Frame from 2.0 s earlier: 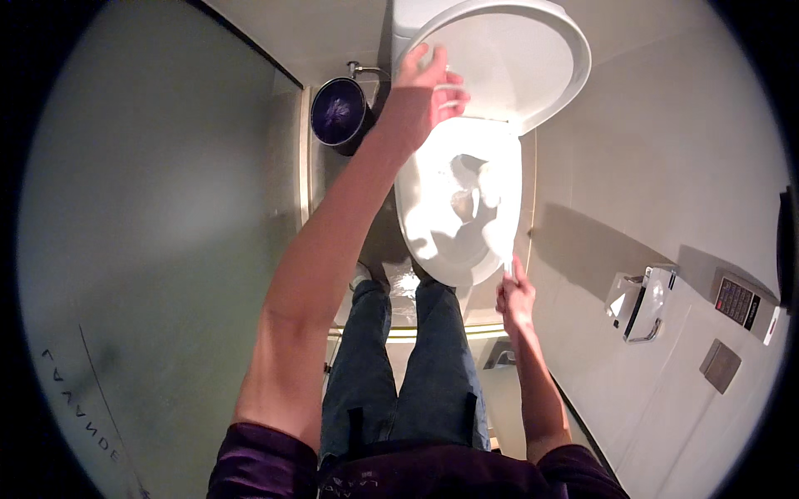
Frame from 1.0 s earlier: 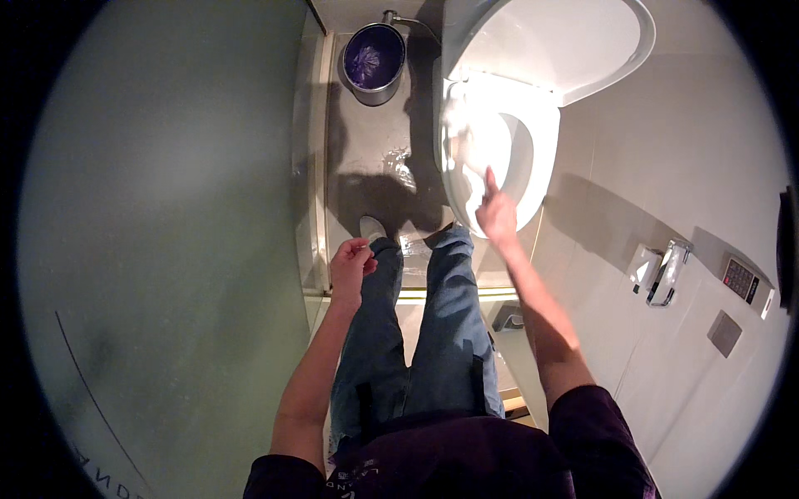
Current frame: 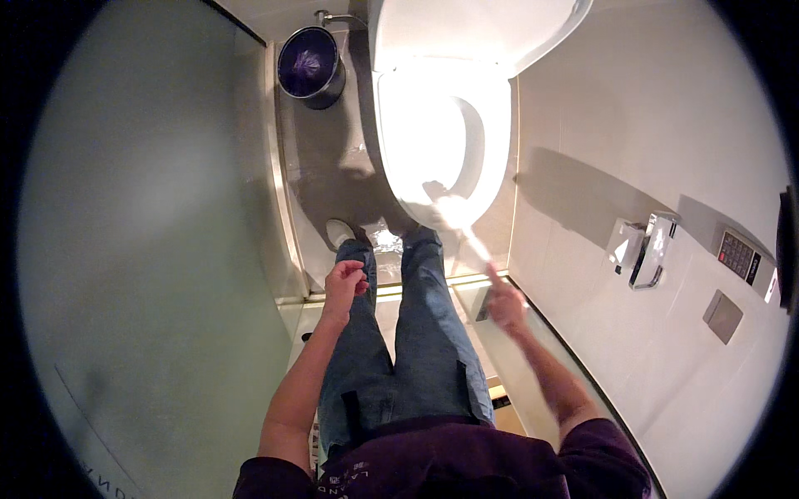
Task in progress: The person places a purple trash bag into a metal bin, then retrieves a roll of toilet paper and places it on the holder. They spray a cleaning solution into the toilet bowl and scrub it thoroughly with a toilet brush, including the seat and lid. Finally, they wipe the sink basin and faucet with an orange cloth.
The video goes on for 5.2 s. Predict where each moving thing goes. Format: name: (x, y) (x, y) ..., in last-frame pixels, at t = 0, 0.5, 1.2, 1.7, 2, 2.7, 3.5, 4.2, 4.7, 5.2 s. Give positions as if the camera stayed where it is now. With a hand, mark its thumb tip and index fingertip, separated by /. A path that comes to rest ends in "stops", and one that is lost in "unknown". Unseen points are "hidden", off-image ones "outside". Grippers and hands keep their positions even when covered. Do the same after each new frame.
white toilet brush: (472, 240) (522, 145) (542, 107) (448, 64) (545, 84) (567, 179) (475, 33) (495, 92) (500, 48) (605, 127)
left hand: (358, 271)/(359, 266) (367, 263)/(368, 258) (374, 259)/(376, 254) (405, 249)/(405, 245) (439, 227)/(439, 214) (451, 245)/(456, 204) (460, 243)/(473, 215) (456, 239)/(467, 223) (457, 245)/(477, 213) (456, 246)/(477, 214)
right hand: (493, 286)/(490, 258) (542, 191)/(539, 160) (545, 165)/(557, 136) (505, 102)/(481, 68) (570, 135)/(563, 102) (561, 231)/(574, 213) (472, 105)/(489, 73) (512, 159)/(494, 131) (521, 104)/(515, 77) (590, 189)/(611, 174)

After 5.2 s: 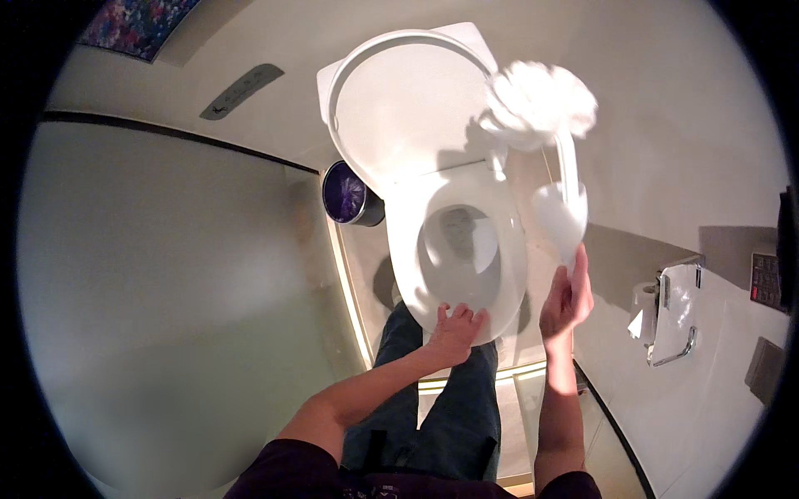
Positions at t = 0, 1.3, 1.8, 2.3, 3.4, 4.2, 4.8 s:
white toilet brush: (566, 193) (467, 283) (465, 243) (470, 228) (455, 233) (479, 312) (466, 249)
white toilet seat: (457, 254) (416, 135) stops
left hand: (465, 343)/(482, 313) (398, 51)/(385, 44) (409, 46)/(401, 43) (410, 48)/(406, 48) (411, 44)/(413, 50) (404, 52)/(404, 59) (410, 67)/(409, 73)
right hand: (567, 270)/(583, 246) (475, 332)/(480, 305) (468, 263)/(473, 254) (494, 268)/(490, 240) (453, 265)/(458, 258) (496, 345)/(500, 319) (460, 282)/(470, 263)

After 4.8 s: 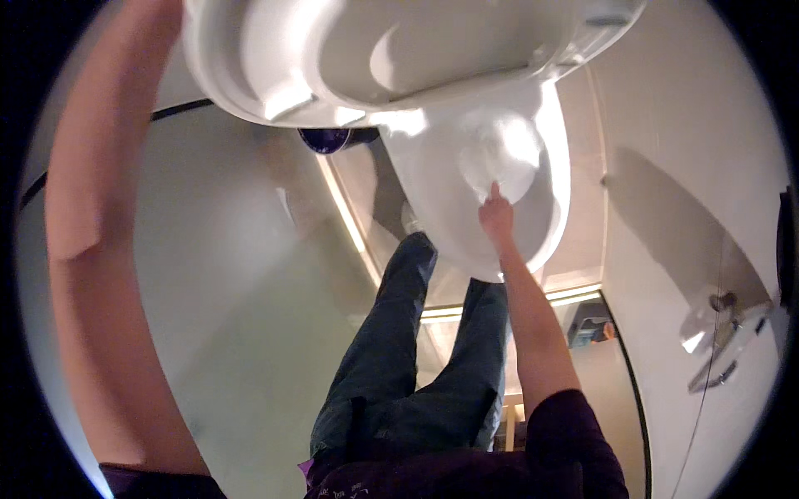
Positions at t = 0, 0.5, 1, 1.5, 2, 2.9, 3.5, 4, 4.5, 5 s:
white toilet brush: (489, 167) (490, 156) (530, 171) (502, 246) (535, 211) (522, 296) (527, 361) (505, 280) (511, 282) (536, 323)
left hand: outside outside outside outside (280, 228)/(278, 222) (387, 369)/(382, 361) (407, 390)/(403, 383) (438, 413)/(435, 409) (443, 409)/(441, 404) (432, 407)/(431, 403)
right hand: (484, 210)/(495, 185) (490, 206)/(499, 185) (550, 235)/(548, 198) (509, 316)/(517, 279) (550, 269)/(555, 233) (538, 344)/(536, 316) (522, 381)/(538, 378) (522, 314)/(533, 288) (529, 309)/(540, 284) (537, 339)/(554, 334)

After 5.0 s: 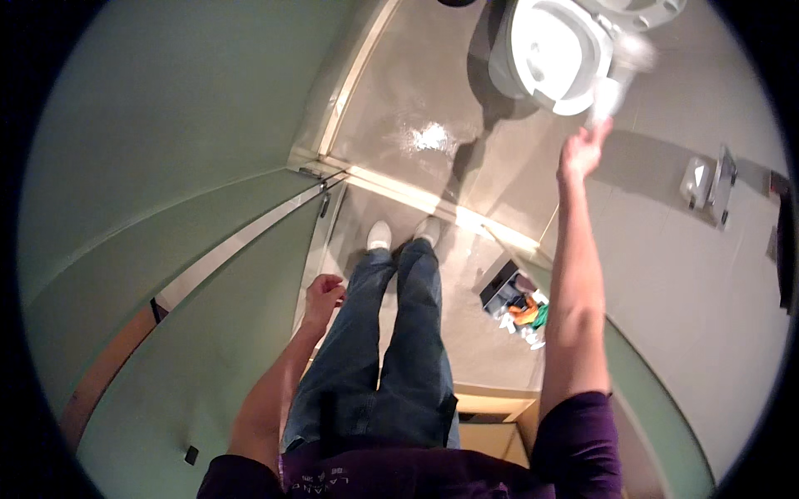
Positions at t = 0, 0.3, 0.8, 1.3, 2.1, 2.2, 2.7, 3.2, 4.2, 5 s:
white toilet brush: (609, 92) (508, 189) (470, 330) (481, 378) (472, 396) (475, 388) (532, 351) (521, 292) (532, 286) (532, 286)
orange cloth: (526, 311) (526, 311) (526, 311) (526, 311) (526, 311) (523, 300) (521, 328) (491, 392) (545, 453) (629, 419)
left hand: (341, 286)/(340, 280) (349, 298)/(348, 291) (400, 333)/(400, 328) (472, 397)/(472, 389) (514, 318)/(523, 306) (513, 311)/(522, 297) (522, 325)/(523, 320) (483, 401)/(480, 395) (539, 472)/(536, 466) (625, 419)/(624, 412)
right hand: (587, 137)/(608, 127) (489, 246)/(509, 226) (469, 372)/(462, 364) (477, 412)/(473, 407) (467, 412)/(465, 407) (471, 408)/(469, 401) (529, 380)/(532, 374) (533, 324)/(537, 312) (550, 445)/(553, 436) (632, 427)/(631, 421)

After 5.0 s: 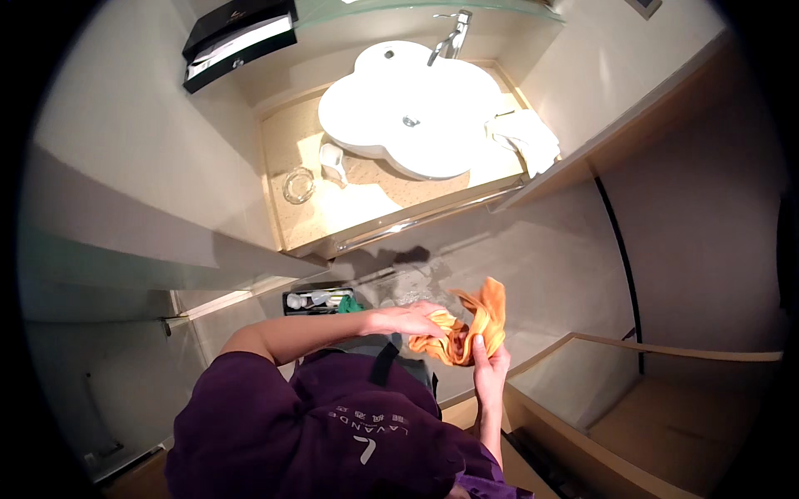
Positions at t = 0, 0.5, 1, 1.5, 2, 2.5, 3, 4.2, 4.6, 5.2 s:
orange cloth: (464, 329) (491, 237) (547, 167) (532, 162) (501, 156) (537, 180) (560, 178) (578, 129) (574, 157) (556, 163)
small white packet: (320, 2) (320, 2) (320, 2) (320, 2) (320, 2) (320, 2) hidden (481, 6) (470, 64) (446, 181)
dark disposable razor: (504, 114) (504, 114) (504, 114) (504, 114) (504, 114) (504, 114) (504, 114) (504, 114) (512, 120) (538, 89)
left hand: (444, 337)/(447, 328) (480, 292)/(480, 287) (512, 201)/(512, 206) (491, 177)/(483, 178) (469, 135)/(463, 137) (374, 3)/outside outside (497, 11)/(494, 18) (508, 118)/(502, 117) (541, 92)/(544, 96)
right hand: (480, 337)/(475, 330) (495, 253)/(491, 242) (519, 200)/(522, 215) (525, 190)/(518, 181) (513, 206)/(506, 188) (556, 170)/(530, 162) (578, 175)/(560, 168) (577, 142)/(563, 141) (594, 170)/(583, 168) (559, 165)/(547, 168)

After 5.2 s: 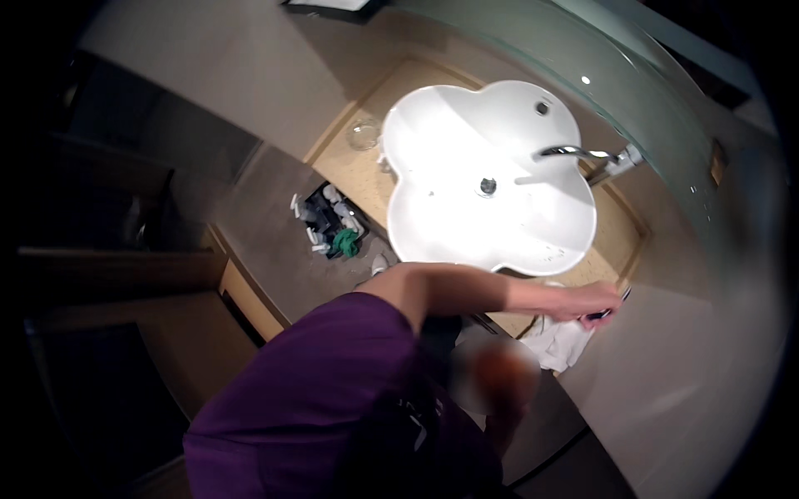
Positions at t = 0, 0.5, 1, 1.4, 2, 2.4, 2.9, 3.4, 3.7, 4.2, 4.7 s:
orange cloth: (499, 374) (414, 330) (255, 297) (197, 266) (155, 169) (157, 144) (176, 156) (222, 174) (239, 163) (196, 141) (186, 123)
small white packet: (370, 259) (300, 287) (222, 320) (208, 316) (164, 268) (153, 241) (143, 212) (157, 167) (159, 153) (148, 151) (139, 141)
dark disposable razor: (612, 307) (313, 262) (224, 304) (210, 303) (172, 266) (160, 238) (150, 209) (164, 164) (166, 152) (154, 148) (144, 139)
frosted glass door: (212, 144) (212, 144) (212, 144) (212, 144) (212, 144) (171, 83) (207, 87) (264, 46) (264, 46) (264, 46) hidden
left hand: (611, 313)/(611, 319) (307, 266)/(313, 267) (219, 303)/(222, 307) (204, 301)/(206, 308) (168, 261)/(169, 261) (155, 237)/(157, 238) (146, 205)/(148, 206) (160, 164)/(160, 167) (163, 149)/(163, 153) (147, 148)/(152, 145) (139, 138)/(141, 136)
right hand: (516, 377)/(513, 363) (421, 316)/(413, 312) (249, 289)/(255, 279) (191, 264)/(196, 255) (144, 166)/(146, 155) (147, 141)/(147, 136) (173, 145)/(174, 135) (222, 156)/(230, 148) (238, 152)/(243, 156) (192, 140)/(199, 135) (184, 126)/(190, 119)

